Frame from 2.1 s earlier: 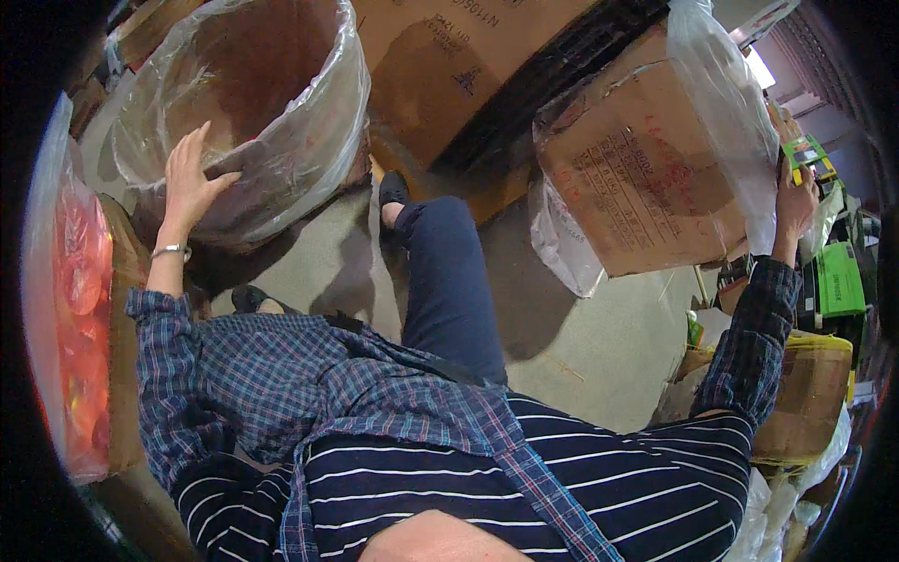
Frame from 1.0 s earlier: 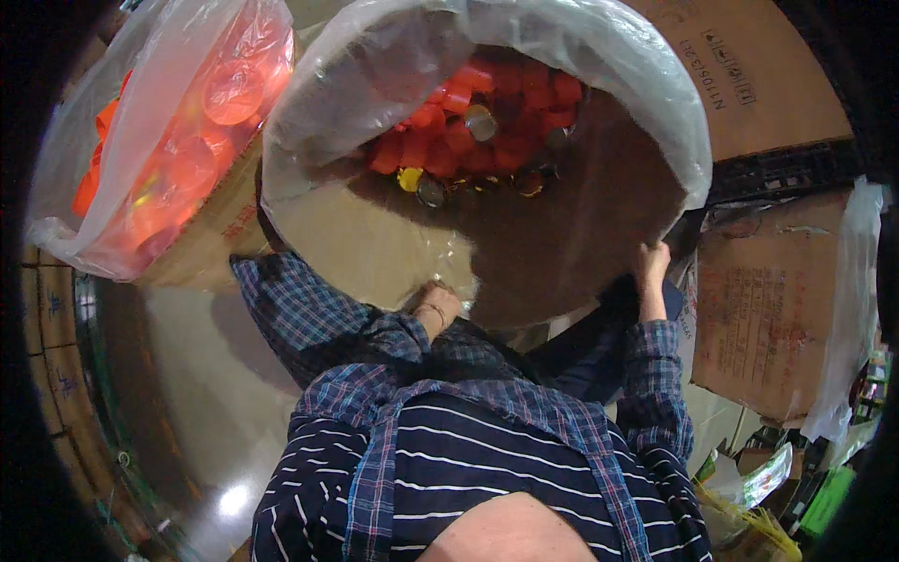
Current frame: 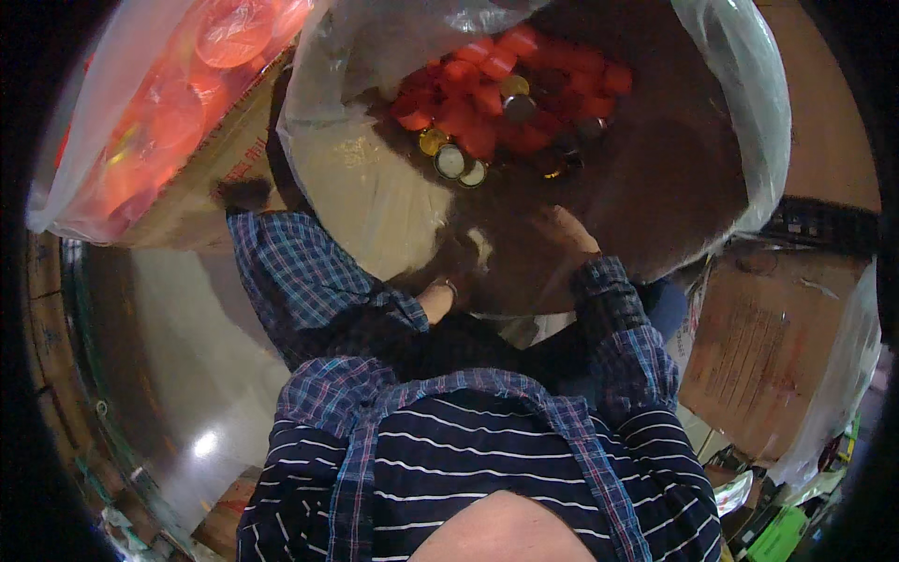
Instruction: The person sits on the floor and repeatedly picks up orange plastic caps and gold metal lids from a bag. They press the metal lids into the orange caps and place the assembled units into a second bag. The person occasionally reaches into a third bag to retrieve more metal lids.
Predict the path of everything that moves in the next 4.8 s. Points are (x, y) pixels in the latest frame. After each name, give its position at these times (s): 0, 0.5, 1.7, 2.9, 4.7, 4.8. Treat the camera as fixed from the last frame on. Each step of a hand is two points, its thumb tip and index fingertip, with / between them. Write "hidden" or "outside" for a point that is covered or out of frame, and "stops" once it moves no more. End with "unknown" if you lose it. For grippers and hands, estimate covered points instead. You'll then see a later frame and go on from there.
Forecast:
orange plastic cap: hidden hidden hidden (469, 251) (486, 233) (480, 235)
left hand: (460, 292)/(459, 285) (469, 288)/(465, 281) (467, 234)/(455, 228) (447, 220)/(458, 218) (485, 223)/(484, 223) (475, 218)/(479, 218)
right hand: (531, 227)/(531, 221) (524, 218)/(524, 212) (506, 207)/(508, 204) (467, 246)/(477, 213) (495, 215)/(491, 211) (492, 217)/(493, 209)

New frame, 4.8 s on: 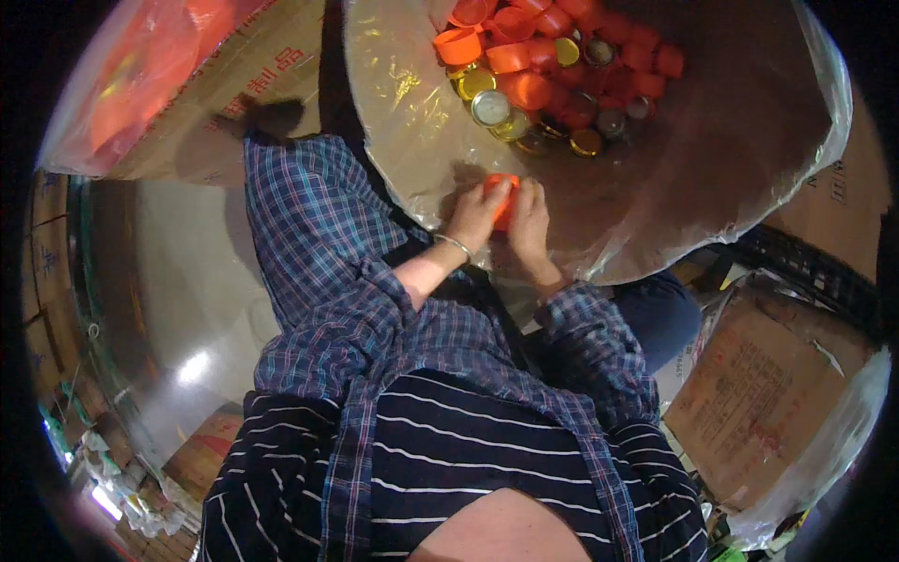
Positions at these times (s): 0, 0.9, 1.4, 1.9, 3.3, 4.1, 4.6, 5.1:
plastic-lined round cardboard bin: (590, 112) (590, 112) (590, 112) (590, 112) (617, 80) (593, 80) (601, 95) (574, 91)
orange plastic cap: (501, 200) (506, 192) (505, 170) (503, 154) hidden hidden hidden hidden
left hand: (500, 181)/(504, 182) (507, 183)/(507, 187) (504, 186)/(494, 175) (492, 229)/(480, 202) (564, 253)/(579, 243) (463, 210)/(468, 192) (471, 212)/(468, 202) (466, 216)/(462, 214)
right hand: (520, 183)/(521, 174) (519, 177)/(515, 178) (519, 203)/(542, 187) (580, 234)/(586, 225) unknown

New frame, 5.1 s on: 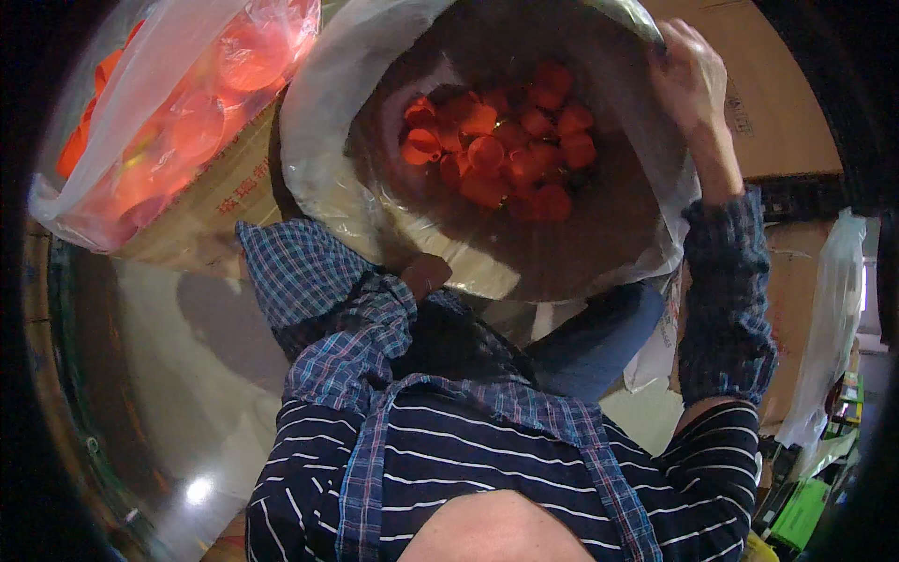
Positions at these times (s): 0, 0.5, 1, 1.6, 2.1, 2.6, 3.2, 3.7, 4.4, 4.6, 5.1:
plastic-lined round cardboard bin: (492, 140) (500, 142) (503, 166) stops
orange plastic cap: hidden hidden hidden hidden (477, 239) (465, 293) (497, 272) (477, 293) (516, 291) (482, 285) (463, 274)
gold metal lid: hidden hidden hidden hidden (549, 212) (501, 288) (522, 243) (498, 306) (549, 295) (512, 286) hidden
left hand: (434, 277)/(430, 277) (438, 286)/(434, 286) (435, 297)/(439, 286) (502, 249)/(505, 228) (465, 224)/(468, 211) (445, 254)/(460, 235) (495, 286)/(485, 255) (474, 263)/(488, 263) (530, 331)/(516, 277) (497, 284)/(494, 271) (457, 256)/(466, 255)
right hand: (646, 41)/(647, 26) (662, 16)/(665, 3) (563, 195)/(566, 182) (551, 214)/(556, 203) (533, 226)/(542, 217) (492, 318)/(498, 249) (527, 251)/(501, 237) (505, 268)/(493, 245) (535, 240)/(499, 250) (521, 248)/(488, 251) (476, 271)/(478, 247)

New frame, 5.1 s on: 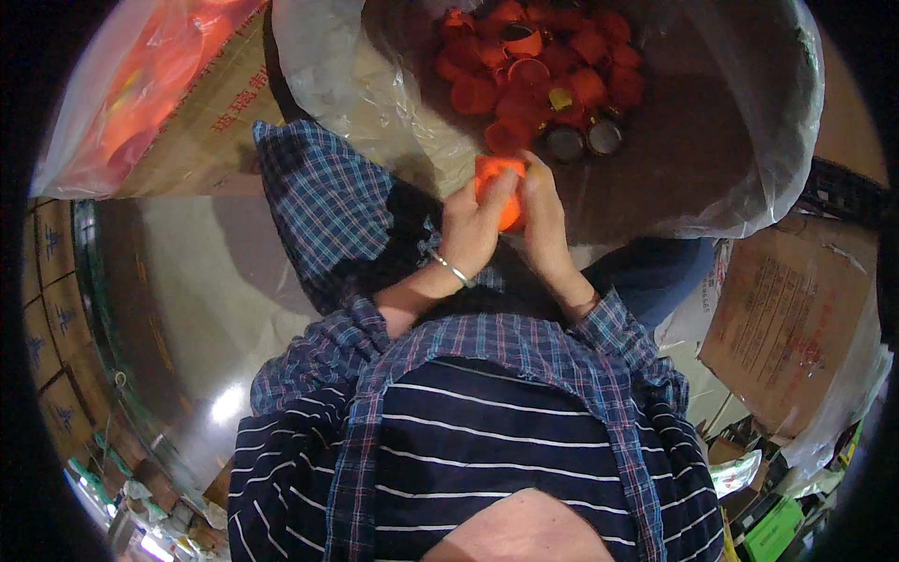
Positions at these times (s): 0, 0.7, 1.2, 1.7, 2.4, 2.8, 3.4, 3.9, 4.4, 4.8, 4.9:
orange plastic cap: (500, 191) (431, 80) (461, 87) stops
orange plastic cap: (507, 135) (507, 135) (506, 135) (513, 185) (531, 201) (525, 205) (519, 202) (524, 183) (526, 226) (533, 236) (529, 236)
gold metal lid: (563, 142) (563, 142) (555, 148) (555, 172) (569, 192) (562, 196) (553, 200) (561, 178) (529, 269) (535, 281) (531, 279)
left hand: (493, 170)/(505, 169) (475, 87)/(439, 80) (500, 131)/(495, 124) (481, 140)/(498, 124) (536, 178)/(529, 131) (543, 231)/(542, 212) (505, 159)/(533, 166) (504, 145)/(529, 152) (487, 186)/(514, 186) (533, 243)/(520, 228) (537, 232)/(517, 229)
right hand: (514, 188)/(518, 162) (551, 148)/(549, 146) (553, 159)/(554, 148) (564, 151)/(555, 124) (566, 186)/(558, 144) (574, 170)/(542, 156) (538, 194)/(554, 156) (543, 179)/(561, 144) (568, 162)/(554, 193) (593, 146)/(559, 153) (589, 151)/(560, 155)

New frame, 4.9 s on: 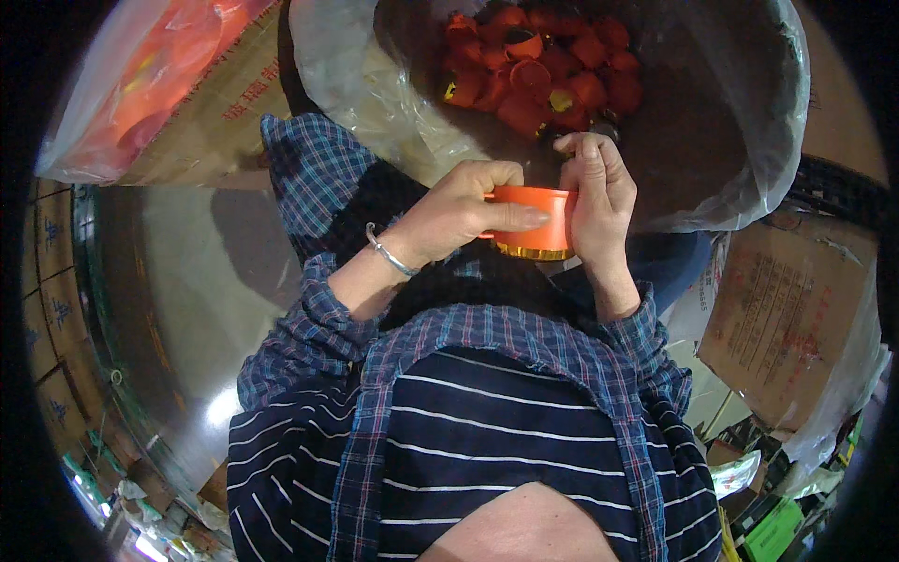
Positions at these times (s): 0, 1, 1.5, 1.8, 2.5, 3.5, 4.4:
orange plastic cap: (531, 218) (500, 163) (449, 86) stops
gold metal lid: (534, 251) (507, 190) hidden hidden hidden hidden hidden
orange plastic cap: hidden hidden hidden hidden hidden (505, 135) (537, 146)
gold metal lid: hidden (560, 142) (554, 149) (552, 133) hidden (538, 201) (573, 157)
left hand: (538, 218)/(518, 216) (494, 151)/(481, 161) (484, 163)/(486, 158) (500, 176)/(499, 174) (504, 185)/(501, 152) (494, 161)/(486, 142) (515, 109)/(531, 116)
right hand: (586, 141)/(559, 146) (531, 161)/(525, 160) (543, 155)/(549, 141) (545, 130)/(549, 126) (511, 81)/(519, 79) (536, 205)/(546, 207) (590, 143)/(580, 133)

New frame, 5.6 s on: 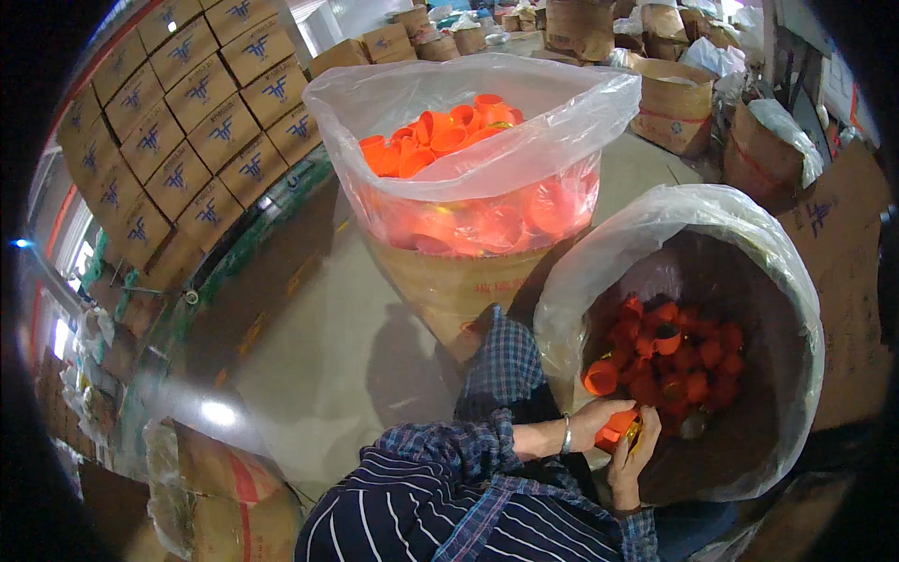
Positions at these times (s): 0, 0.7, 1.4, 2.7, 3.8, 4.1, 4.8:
orange plastic cap: (614, 429) (630, 417) (612, 417) hidden hidden hidden hidden
gold metal lid: (634, 430) (653, 418) (632, 421) hidden hidden hidden hidden
left hand: (630, 396)/(639, 409) (635, 394)/(641, 398) (612, 394)/(618, 398) (607, 421)/(607, 418) (630, 392)/(637, 396) (628, 412)/(627, 414) (624, 383)/(632, 390)
right hand: (629, 431)/(646, 408) (639, 416)/(647, 401) (621, 412)/(637, 406) (705, 402)/(717, 395) (652, 420)/(664, 399) (627, 417)/(663, 403) (626, 411)/(649, 393)

